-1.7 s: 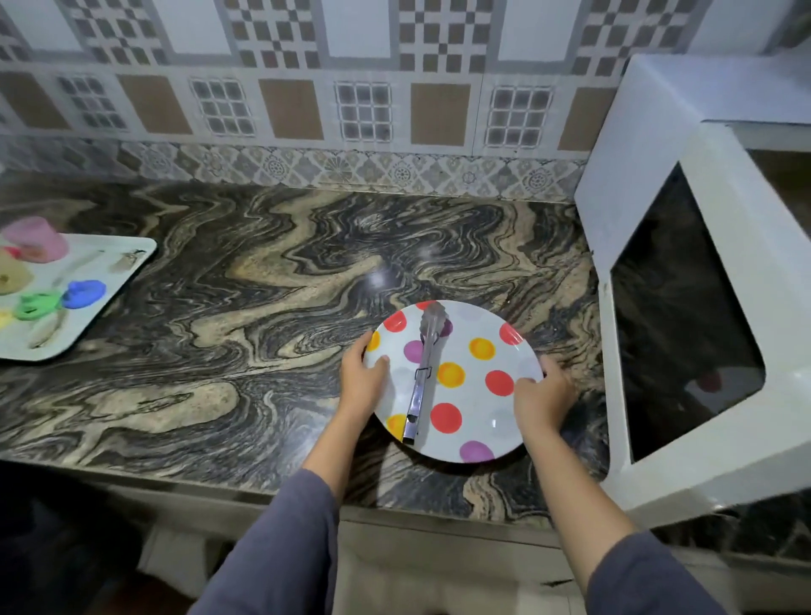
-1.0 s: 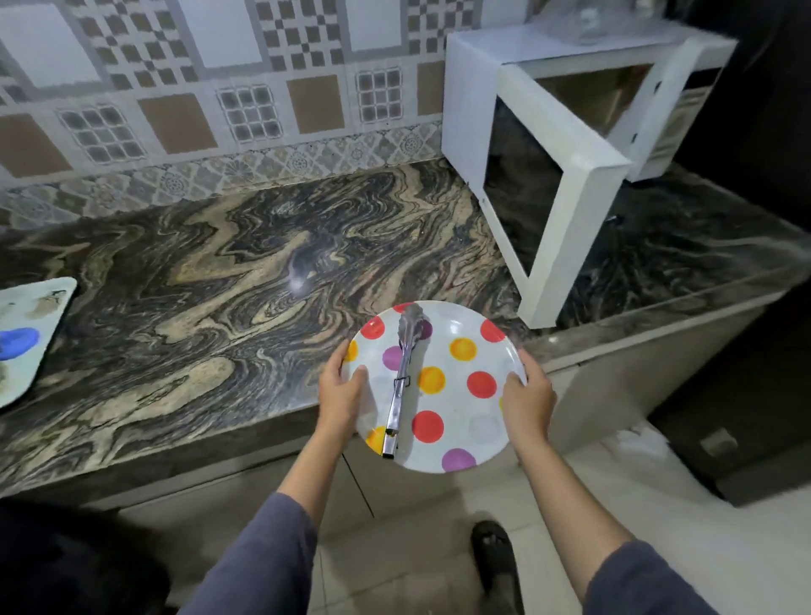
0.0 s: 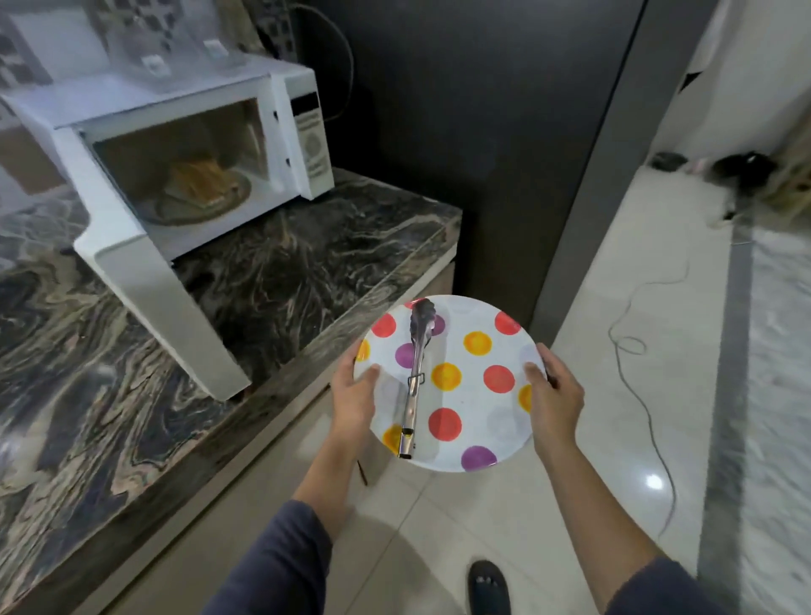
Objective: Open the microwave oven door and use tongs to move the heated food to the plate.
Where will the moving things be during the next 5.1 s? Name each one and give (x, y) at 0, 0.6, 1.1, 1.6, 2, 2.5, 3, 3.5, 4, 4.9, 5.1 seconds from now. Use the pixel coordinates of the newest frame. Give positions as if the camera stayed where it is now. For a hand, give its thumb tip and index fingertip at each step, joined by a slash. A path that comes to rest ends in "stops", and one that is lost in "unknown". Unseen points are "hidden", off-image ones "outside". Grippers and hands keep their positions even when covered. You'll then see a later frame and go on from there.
polka dot plate: (449, 383) (398, 250) (318, 245) (296, 254) stops
metal tongs: (416, 378) (371, 257) (296, 257) (276, 268) (276, 269) (279, 261) (287, 227) (283, 222) (274, 215) (255, 174) (251, 178)
left hand: (379, 371)/(374, 344) (339, 256)/(323, 244) (268, 262)/(255, 250) (252, 275)/(236, 274) (251, 279)/(230, 276) (253, 282)/(237, 274) (225, 205)/(249, 221) (225, 196)/(249, 202) (230, 187)/(253, 195) (217, 280)/(203, 274) (218, 279)/(203, 280)
right hand: (530, 364)/(535, 345) (448, 224)/(447, 212) (353, 220)/(350, 214) (324, 227)/(319, 225) (324, 230)/(321, 223) (268, 257)/(279, 254) (287, 230)/(294, 236) (317, 238)/(315, 241) (288, 231)/(285, 226) (254, 182)/(265, 186) (251, 187)/(262, 192)

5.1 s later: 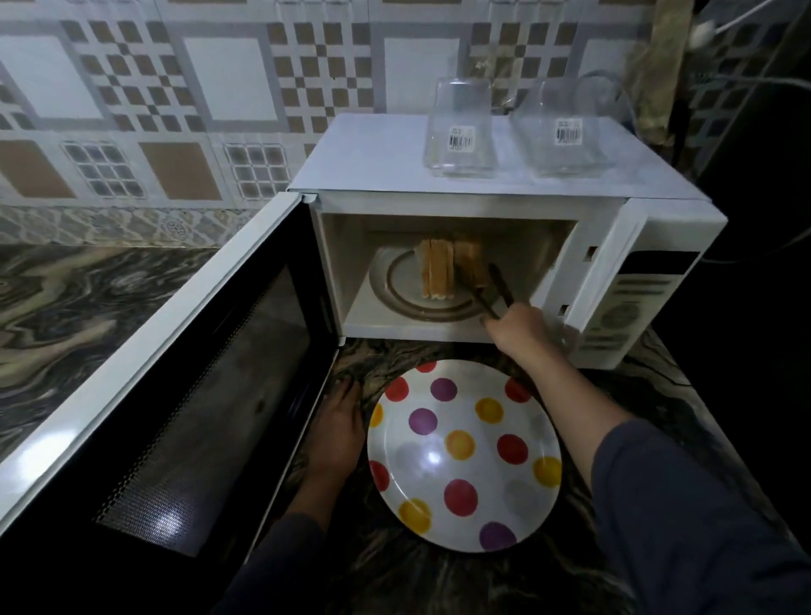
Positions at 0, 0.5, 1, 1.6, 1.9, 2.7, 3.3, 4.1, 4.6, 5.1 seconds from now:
metal tongs: (497, 302) (486, 285) (481, 282) (493, 305) (503, 345) (522, 493) (522, 509) (481, 368) (432, 282) (436, 277)
stack of bread slices: (471, 264) (471, 262) (469, 258) (480, 271) (494, 301) (519, 445) (520, 460) hidden hidden hidden
left hand: (358, 402)/(354, 381) (357, 406)/(356, 379) (357, 403)/(355, 377) (356, 407)/(355, 377) (359, 427)/(352, 398) (368, 493)/(357, 453) (369, 495)/(358, 455) (369, 459)/(361, 430) (363, 428)/(354, 395) (365, 429)/(358, 396)
right hand: (485, 315)/(499, 322) (482, 297)/(488, 307) (484, 297)/(488, 305) (490, 321)/(503, 322) (499, 365)/(510, 363) (517, 526)/(540, 515) (500, 538)/(545, 537) (468, 393)/(512, 377) (420, 296)/(446, 292) (424, 291)/(449, 287)

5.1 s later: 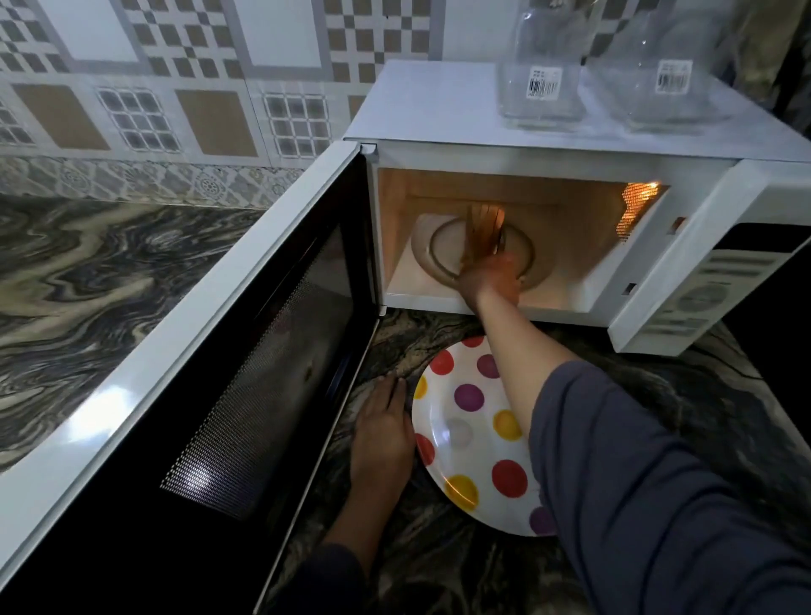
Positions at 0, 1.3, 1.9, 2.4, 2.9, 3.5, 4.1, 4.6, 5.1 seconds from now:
metal tongs: (488, 249) (534, 374) (540, 495) (539, 507) (561, 612) outside (534, 609) (539, 604) (489, 487)
stack of bread slices: (484, 231) (519, 327) (520, 426) (518, 421) (519, 412) stops
left hand: (407, 404)/(399, 370) (413, 429)/(403, 395) (410, 495)/(397, 448) (414, 511)/(400, 463) (462, 540)/(483, 547) (551, 568)/(579, 569) (467, 512)/(480, 507) (537, 528)/(552, 521) (468, 394)/(482, 401)
right hand: (475, 263)/(501, 260) (523, 395)/(550, 382) (527, 516)/(564, 489) (523, 539)/(574, 507) outside outside outside outside (477, 500)/(477, 508)

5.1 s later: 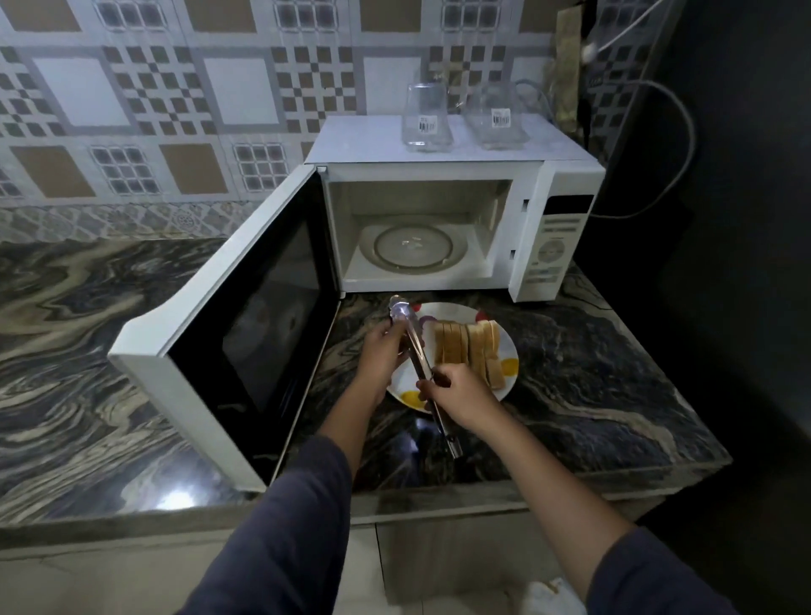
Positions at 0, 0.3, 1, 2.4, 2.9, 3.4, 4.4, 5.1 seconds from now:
polka dot plate: (449, 358) (449, 358) (449, 358) (442, 374) (463, 411) (458, 589) outside (68, 442)
metal tongs: (424, 374) (414, 359) (413, 358) (414, 371) (429, 412) outside outside outside
stack of bread slices: (484, 351) (484, 351) (484, 351) (489, 368) (516, 408) (535, 596) outside (81, 424)
stack of bread slices: (450, 345) (450, 345) (450, 345) (450, 368) (469, 404) (470, 589) outside (33, 439)
left hand: (404, 318)/(414, 323) (379, 340)/(385, 334) (379, 361)/(374, 342) (373, 350)/(377, 343) (383, 383)/(385, 368) (346, 575)/(338, 528) outside outside
right hand: (416, 379)/(418, 388) (410, 364)/(410, 371) (409, 350)/(410, 346) (519, 355)/(516, 358) (554, 393)/(551, 384) (579, 561)/(574, 531) outside/(147, 588) (126, 391)/(136, 382)

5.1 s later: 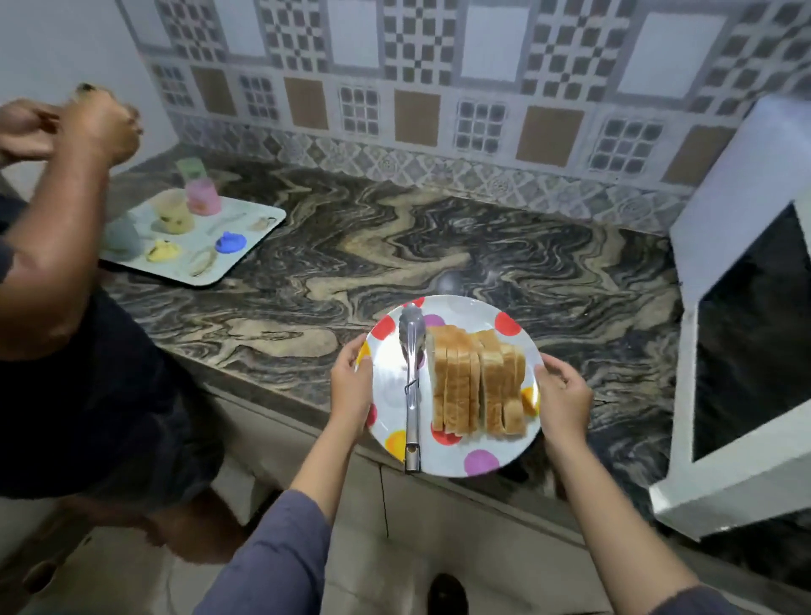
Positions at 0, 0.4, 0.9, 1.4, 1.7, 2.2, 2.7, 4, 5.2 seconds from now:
polka dot plate: (449, 385) (504, 353) (515, 344) (520, 340) (519, 333) stops
metal tongs: (412, 385) (471, 349) (483, 340) (490, 333) (498, 309) stops
stack of bread slices: (502, 384) (552, 354) (559, 346) (565, 344) stops
stack of bread slices: (454, 380) (509, 345) (522, 335) (526, 331) stops
microwave door: (754, 342) (754, 342) (754, 342) (754, 342) (754, 342) (778, 342) outside outside outside
left hand: (369, 357)/(375, 338) (439, 319)/(446, 303) (456, 308)/(470, 304) (471, 292)/(472, 279) (598, 252)/(623, 239) outside outside outside outside
right hand: (538, 366)/(536, 357) (587, 343)/(582, 339) (600, 341)/(590, 336) (593, 341)/(601, 333) (681, 271)/(689, 250) outside outside outside outside

